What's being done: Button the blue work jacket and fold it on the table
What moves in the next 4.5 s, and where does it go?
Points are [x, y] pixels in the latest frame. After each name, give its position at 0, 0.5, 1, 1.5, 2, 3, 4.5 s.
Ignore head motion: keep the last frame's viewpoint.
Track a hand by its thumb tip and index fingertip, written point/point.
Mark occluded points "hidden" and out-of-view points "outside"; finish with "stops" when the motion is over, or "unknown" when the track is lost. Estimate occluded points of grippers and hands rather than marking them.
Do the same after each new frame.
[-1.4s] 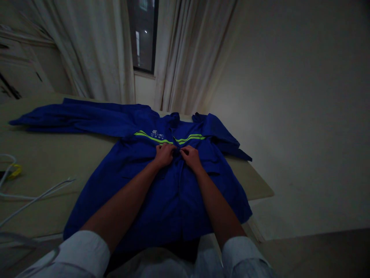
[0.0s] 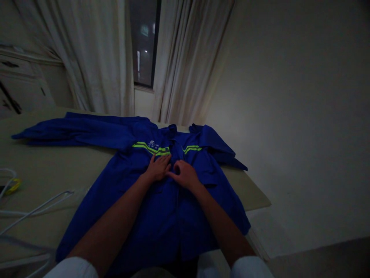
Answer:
left hand: [170, 163]/[172, 155] [171, 173]/[175, 173] [173, 175]/[172, 173] [174, 173]/[172, 173] [172, 175]/[172, 174] [169, 177]/[173, 175] [177, 169]/[174, 171]
right hand: [172, 170]/[175, 168] [178, 177]/[176, 177] [177, 176]/[176, 177] [178, 176]/[177, 175] [177, 176]/[175, 176] [177, 176]/[177, 176] [178, 173]/[178, 174]

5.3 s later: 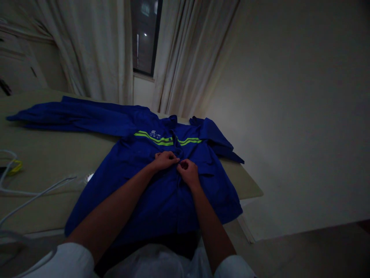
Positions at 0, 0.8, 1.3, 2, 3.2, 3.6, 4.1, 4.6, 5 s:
blue work jacket with neon stripes: [173, 175] [174, 176] [174, 177] [174, 170] [173, 167] [175, 165] stops
left hand: [179, 159]/[176, 162] [176, 167]/[178, 163] [174, 168]/[174, 170] [176, 188]/[177, 189] [173, 186]/[176, 188] [179, 183]/[180, 186] [179, 186]/[180, 187] [176, 187]/[183, 185] [175, 186]/[181, 183]
right hand: [178, 164]/[179, 165] [174, 188]/[176, 183] [179, 195]/[176, 194] [180, 193]/[179, 192] [181, 188]/[181, 189] [186, 188]/[185, 189] [185, 189]/[183, 189] [183, 189]/[183, 189] [182, 190]/[183, 189]

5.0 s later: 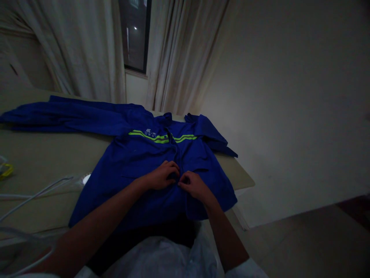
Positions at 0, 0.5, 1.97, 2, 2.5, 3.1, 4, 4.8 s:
left hand: [173, 181]/[178, 178] [175, 180]/[177, 174] [168, 179]/[171, 174] [169, 181]/[171, 178] [173, 197]/[178, 193] [173, 194]/[176, 196] [177, 189]/[179, 190] [177, 189]/[184, 188]
right hand: [179, 184]/[180, 184] [182, 184]/[183, 184] [182, 198]/[179, 190] [180, 198]/[178, 189] [188, 193]/[184, 184] [187, 190]/[187, 188] [187, 191]/[184, 188] [186, 190]/[181, 189]

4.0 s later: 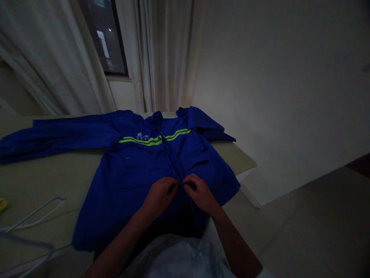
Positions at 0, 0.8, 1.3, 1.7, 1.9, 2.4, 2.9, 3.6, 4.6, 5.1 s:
left hand: [175, 186]/[178, 187] [175, 187]/[182, 184] [171, 184]/[176, 182] [173, 184]/[176, 183] [175, 185]/[176, 181] [175, 182]/[170, 177] unknown
right hand: [185, 186]/[182, 184] [184, 186]/[179, 185] [181, 184]/[178, 183] [179, 187]/[177, 183] [178, 186]/[177, 183] [179, 185]/[177, 184] [180, 188]/[174, 188] [173, 176]/[174, 177] [175, 169]/[171, 164] [173, 165]/[171, 166]

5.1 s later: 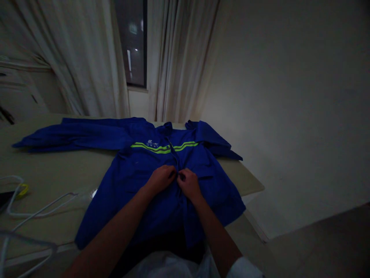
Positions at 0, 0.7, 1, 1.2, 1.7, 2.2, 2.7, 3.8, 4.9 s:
left hand: [174, 174]/[176, 174] [177, 172]/[177, 171] [175, 172]/[174, 170] [175, 171]/[173, 166] [177, 168]/[173, 164] [177, 169]/[173, 164] [177, 169]/[174, 166] [177, 165]/[171, 166] [171, 162]/[171, 161]
right hand: [179, 176]/[176, 176] [179, 173]/[177, 173] [178, 173]/[177, 173] [179, 173]/[176, 172] [176, 173]/[177, 173] [176, 174]/[177, 170] [177, 173]/[175, 172] [175, 172]/[176, 172] [179, 160]/[177, 159]

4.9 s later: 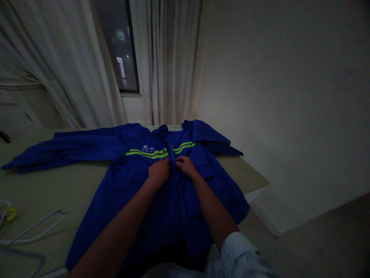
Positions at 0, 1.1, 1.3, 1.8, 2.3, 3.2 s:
left hand: [168, 166]/[168, 165] [167, 163]/[169, 164] [167, 163]/[169, 164] [169, 163]/[170, 164] [167, 161]/[169, 163] [166, 159]/[167, 157]

